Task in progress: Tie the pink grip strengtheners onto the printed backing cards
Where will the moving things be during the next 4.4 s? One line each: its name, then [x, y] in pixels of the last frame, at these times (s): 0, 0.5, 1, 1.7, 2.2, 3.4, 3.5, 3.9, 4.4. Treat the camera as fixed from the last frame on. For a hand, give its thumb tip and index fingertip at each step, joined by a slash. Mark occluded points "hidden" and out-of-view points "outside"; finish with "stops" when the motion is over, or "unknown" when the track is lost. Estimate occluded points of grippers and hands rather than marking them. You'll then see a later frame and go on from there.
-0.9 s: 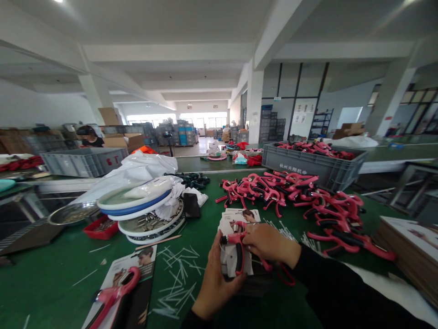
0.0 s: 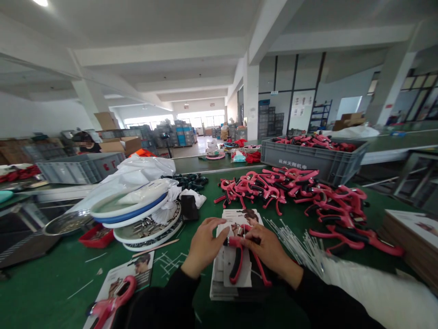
printed backing card: [245, 263] [246, 264] [245, 264] [246, 263] [246, 264] [247, 277] [246, 275] [243, 269] [240, 272]
left hand: [229, 229]/[229, 223] [245, 225]/[247, 225] [242, 231]/[250, 231] [241, 232]/[249, 232] [241, 231]/[247, 234] [243, 248]/[246, 247] [240, 253]/[242, 242] [235, 248]/[242, 240] unknown
right hand: [241, 240]/[244, 245] [245, 233]/[245, 239] [247, 234]/[246, 241] [247, 234]/[248, 239] [246, 236]/[245, 229] [242, 243]/[238, 243] [242, 241]/[237, 243] [245, 254]/[240, 261] [246, 260]/[244, 266]

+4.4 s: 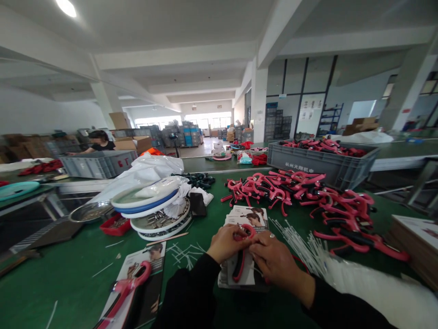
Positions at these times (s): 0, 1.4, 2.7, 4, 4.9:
printed backing card: [248, 261] [250, 255] [248, 253] [245, 251] [243, 250]
right hand: [253, 251]/[251, 257] [257, 276]/[251, 272] [244, 252]/[244, 255] stops

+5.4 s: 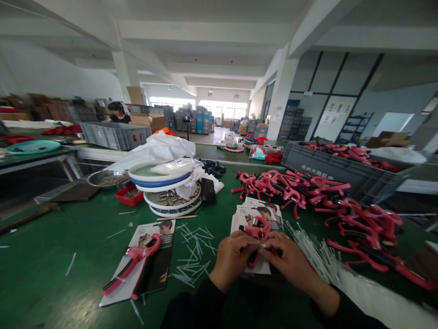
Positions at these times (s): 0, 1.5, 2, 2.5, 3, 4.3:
pink grip strengthener: [258, 234] [266, 235] [273, 229] [276, 228] [275, 232] [278, 236]
printed backing card: [262, 245] [271, 250] [273, 239] [277, 241] [276, 242] [282, 244]
white zip tie: [261, 244] [271, 255] [274, 240] [277, 245] [277, 248] hidden
left hand: [255, 246]/[261, 246] [264, 256]/[267, 244] [267, 248]/[274, 240] [266, 243]/[269, 244] [268, 244]/[269, 243] [261, 248]/[268, 246]
right hand: [260, 249]/[261, 256] [285, 256]/[281, 261] [284, 249]/[280, 252] [289, 249]/[282, 247] [288, 254]/[282, 254] [300, 264]/[300, 260]

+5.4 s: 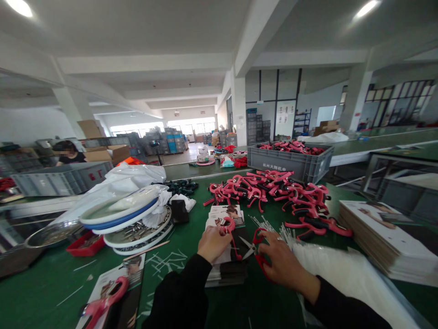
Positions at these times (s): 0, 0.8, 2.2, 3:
red-handled scissors: [255, 249] [247, 220] [247, 239] [241, 241]
white zip tie: hidden [229, 250] [220, 245] [220, 247]
left hand: [227, 235]/[225, 243] [223, 237]/[223, 243] [197, 234]/[194, 232] [213, 247]/[216, 243]
right hand: [264, 261]/[260, 259] [244, 227]/[241, 229] [246, 252]/[242, 238] [236, 259]/[233, 245]

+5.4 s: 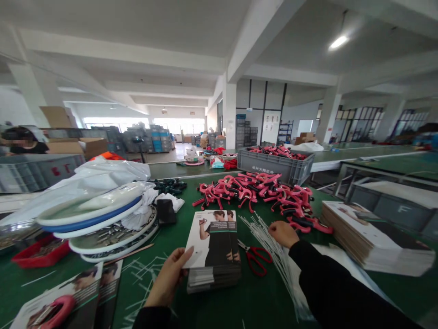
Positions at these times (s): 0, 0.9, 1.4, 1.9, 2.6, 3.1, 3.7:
printed backing card: hidden [219, 253] [218, 231] [217, 229] [216, 223] [213, 219] [208, 215]
white zip tie: hidden [234, 224] [228, 207] [230, 208] [224, 234] [222, 231] [219, 223]
right hand: [265, 228]/[266, 225] [236, 216]/[237, 222] [229, 203]/[230, 211] [228, 209]/[227, 210] [221, 223]/[214, 225] [224, 232]/[218, 227] [224, 226]/[228, 238]

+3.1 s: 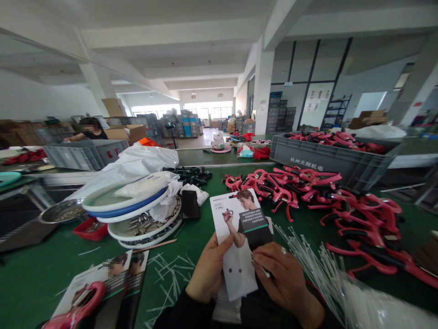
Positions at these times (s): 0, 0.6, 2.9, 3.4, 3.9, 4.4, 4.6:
printed backing card: [244, 243] [237, 234] [220, 256] [235, 253] [265, 256] [261, 249] [260, 252]
white zip tie: [257, 264] [251, 246] [225, 238] [225, 227] [239, 238] [254, 249] [251, 245]
left hand: [235, 234]/[235, 234] [227, 228]/[228, 223] [226, 240]/[231, 254] [239, 240]/[243, 252] [244, 241]/[236, 225] [252, 244]/[240, 227] [254, 245]/[241, 226]
right hand: [259, 263]/[251, 258] [259, 255]/[264, 273] [249, 259]/[246, 258] [247, 241]/[243, 243] [292, 219]/[282, 213] [262, 243]/[255, 244] [260, 243]/[255, 242]

